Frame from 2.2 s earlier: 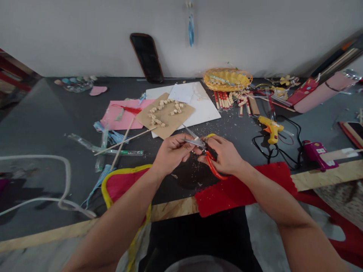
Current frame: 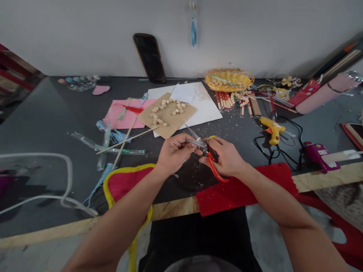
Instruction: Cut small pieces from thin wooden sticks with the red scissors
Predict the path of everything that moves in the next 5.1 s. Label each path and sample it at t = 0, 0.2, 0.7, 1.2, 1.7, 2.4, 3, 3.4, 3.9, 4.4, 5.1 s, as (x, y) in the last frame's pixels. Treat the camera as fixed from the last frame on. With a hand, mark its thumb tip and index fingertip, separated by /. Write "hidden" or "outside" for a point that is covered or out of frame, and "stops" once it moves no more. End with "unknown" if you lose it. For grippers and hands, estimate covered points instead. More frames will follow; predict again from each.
red and yellow scissors: (206, 149) (206, 149) (207, 147) (207, 148) (207, 146) (207, 150) (211, 140) (215, 136) (217, 139) (221, 128) (221, 126)
thin wooden stick: hidden hidden hidden hidden hidden hidden (185, 141) (179, 136) (168, 153) (171, 149) (175, 154)
left hand: (201, 144)/(198, 146) (201, 144)/(199, 147) (200, 146)/(198, 149) (200, 144)/(198, 146) (199, 149)/(199, 150) (202, 146)/(200, 151) (195, 141)/(195, 141) (186, 135)/(188, 134) (193, 144)/(198, 136) (191, 140)/(192, 134) (199, 157)/(200, 160)
right hand: (198, 162)/(201, 145) (199, 163)/(202, 150) (199, 164)/(200, 140) (199, 161)/(201, 143) (198, 163)/(200, 141) (199, 165)/(202, 148) (204, 152)/(205, 131) (212, 145)/(215, 124) (211, 148)/(209, 129) (220, 138)/(227, 118) (220, 135)/(224, 120)

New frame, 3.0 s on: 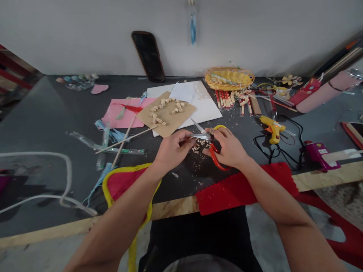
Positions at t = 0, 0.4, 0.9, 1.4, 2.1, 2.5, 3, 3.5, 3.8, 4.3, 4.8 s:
red and yellow scissors: (210, 139) (215, 135) (217, 139) (221, 128) (221, 125) (219, 123) (214, 128) (206, 139) (206, 140) (208, 133) (210, 131)
thin wooden stick: (184, 141) (178, 135) (167, 152) (171, 148) (175, 154) (179, 143) (174, 147) stops
small cut wooden piece: hidden hidden hidden hidden hidden (197, 139) (188, 133) (187, 136) (186, 136) (188, 133) (185, 131)
left hand: (195, 141)/(195, 141) (186, 134)/(187, 133) (193, 143)/(197, 135) (190, 139)/(192, 134) (199, 157)/(200, 160) (195, 140)/(194, 140) (190, 134)/(185, 130) (191, 137)/(181, 129) (189, 138)/(180, 129) (191, 134)/(186, 125) (186, 134)/(184, 130)
right hand: (204, 151)/(205, 131) (212, 144)/(215, 124) (211, 147)/(209, 128) (220, 137)/(227, 117) (220, 135)/(224, 119) (215, 135)/(220, 117) (210, 143)/(214, 120) (205, 152)/(202, 131) (206, 152)/(201, 131) (208, 145)/(206, 127) (208, 144)/(209, 126)

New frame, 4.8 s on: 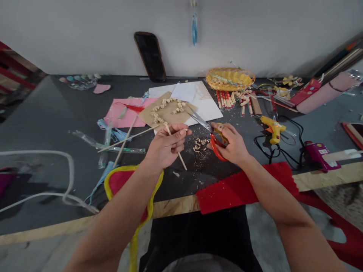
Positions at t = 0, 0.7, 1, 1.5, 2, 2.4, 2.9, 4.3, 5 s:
red and yellow scissors: (212, 131) (206, 138) (206, 138) (206, 138) (211, 131) (220, 125) stops
thin wooden stick: (176, 147) (181, 149) (181, 149) (181, 150) (181, 150) (182, 154) (185, 148) (180, 151) (181, 151)
left hand: (188, 133)/(186, 129) (192, 139)/(185, 135) (192, 139)/(184, 137) (191, 139)/(185, 137) (192, 134)/(187, 136) (196, 138)/(192, 136) (190, 139)/(190, 128) (185, 128)/(188, 125) (187, 132)/(189, 127)
right hand: (210, 144)/(210, 126) (206, 150)/(203, 131) (206, 150)/(203, 130) (206, 149)/(203, 131) (210, 144)/(210, 125) (222, 133)/(223, 119) (222, 135)/(223, 122) (212, 139)/(207, 136) (213, 135)/(214, 137)

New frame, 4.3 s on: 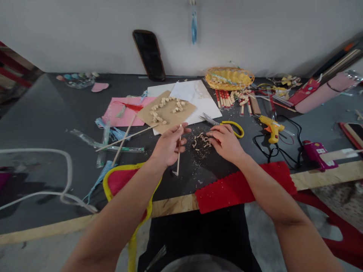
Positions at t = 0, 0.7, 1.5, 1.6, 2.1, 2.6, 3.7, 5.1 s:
thin wooden stick: (179, 150) (180, 150) (180, 150) (180, 150) (181, 150) (180, 151) (187, 159) (187, 159)
left hand: (184, 127)/(187, 125) (186, 132)/(188, 126) (188, 132)/(189, 126) (188, 132)/(189, 126) (188, 133)/(189, 126) (189, 133)/(191, 128) (204, 140)/(203, 141) (205, 143)/(203, 149)
right hand: (211, 138)/(206, 135) (212, 134)/(213, 136) (205, 140)/(201, 138) (203, 144)/(197, 140) (204, 143)/(198, 140) (203, 146)/(200, 146) (204, 140)/(203, 139) (218, 132)/(214, 127)

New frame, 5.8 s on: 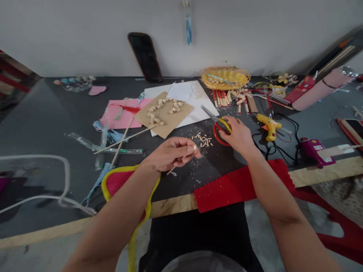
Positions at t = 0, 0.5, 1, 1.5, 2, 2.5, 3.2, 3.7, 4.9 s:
red and yellow scissors: (217, 121) (202, 149) (202, 153) (204, 152) (216, 120) (217, 126) stops
thin wooden stick: (181, 161) (170, 159) (170, 161) (170, 161) (174, 157) (185, 158) stops
left hand: (196, 149)/(196, 153) (184, 155)/(186, 158) (182, 156)/(186, 157) (183, 155)/(186, 158) (189, 144)/(188, 147) (202, 145)/(202, 150) (202, 148)/(202, 153) stops
right hand: (222, 131)/(223, 119) (207, 167)/(196, 142) (208, 167)/(195, 146) (208, 162)/(197, 145) (219, 131)/(218, 117) (211, 136)/(208, 134) (202, 147)/(203, 147) (202, 146)/(203, 146) (203, 147)/(199, 147)

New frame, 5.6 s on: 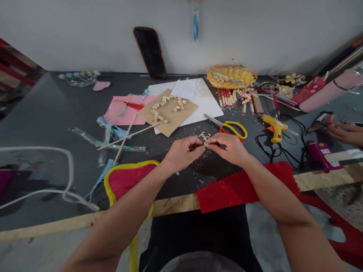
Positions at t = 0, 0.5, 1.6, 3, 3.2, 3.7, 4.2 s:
thin wooden stick: (189, 153) (189, 152) (190, 150) (190, 149) (190, 149) (184, 144) (182, 141)
left hand: (204, 148)/(202, 151) (203, 148)/(201, 151) (204, 145)/(201, 150) (204, 145)/(203, 148) (204, 145)/(202, 149) (199, 137)/(199, 143) (196, 133)/(196, 139)
right hand: (208, 146)/(204, 145) (208, 146)/(205, 145) (208, 144)/(205, 141) (208, 143)/(207, 143) (209, 144)/(207, 144) (221, 132)/(218, 129) (227, 133)/(228, 123)

